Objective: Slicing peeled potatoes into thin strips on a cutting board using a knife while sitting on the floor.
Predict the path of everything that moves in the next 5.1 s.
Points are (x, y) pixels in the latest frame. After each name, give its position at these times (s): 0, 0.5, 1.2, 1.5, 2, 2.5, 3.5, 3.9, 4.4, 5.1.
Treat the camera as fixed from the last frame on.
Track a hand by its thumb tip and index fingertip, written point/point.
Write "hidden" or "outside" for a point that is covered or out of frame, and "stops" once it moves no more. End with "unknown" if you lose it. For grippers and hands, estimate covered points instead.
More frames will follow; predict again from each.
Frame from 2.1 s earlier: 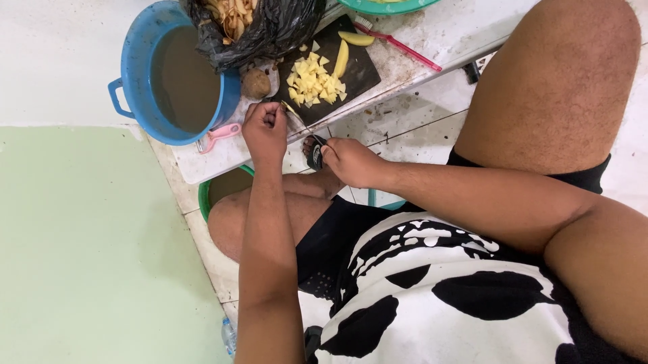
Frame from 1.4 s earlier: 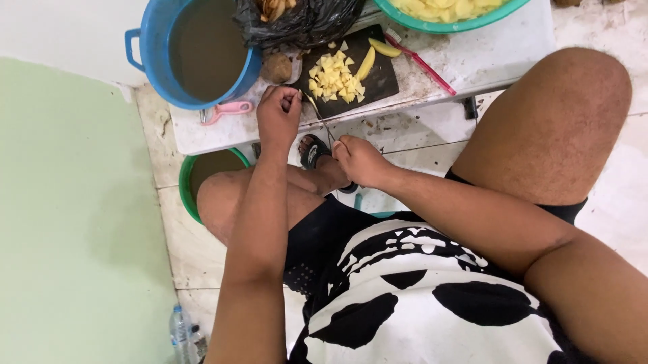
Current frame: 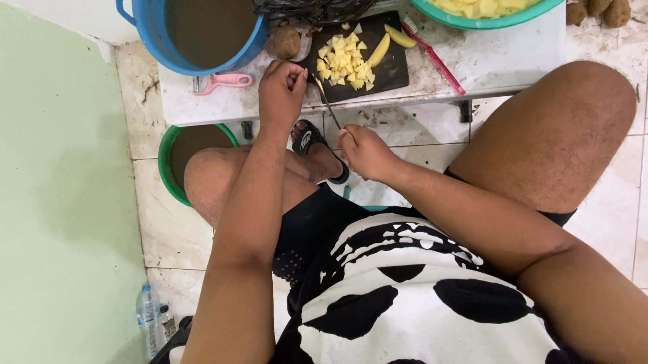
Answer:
kitchen knife: (330, 109) (328, 106) (346, 99) (384, 82) (401, 75) (441, 51) (361, 94) (345, 101) (332, 108) (334, 104)
long peeled potato wedge: (380, 51) (380, 51) (380, 51) (380, 51) (380, 51) (385, 39) (302, 66) (311, 69) (304, 77) (302, 79)
left hand: (303, 77)/(302, 78) (301, 78)/(303, 79) (309, 77)/(309, 74) (332, 83)/(337, 50) (346, 88)/(359, 53) (384, 53)/(375, 44) (298, 77)/(303, 59) (309, 79)/(313, 63) (310, 84)/(312, 72) (306, 85)/(308, 71)
right hand: (344, 133)/(341, 150) (342, 132)/(340, 148) (353, 122)/(349, 135) (391, 105)/(409, 107) (422, 104)/(438, 104) (446, 88)/(451, 85) (379, 126)/(382, 135) (352, 122)/(355, 141) (344, 132)/(343, 149) (342, 126)/(345, 141)

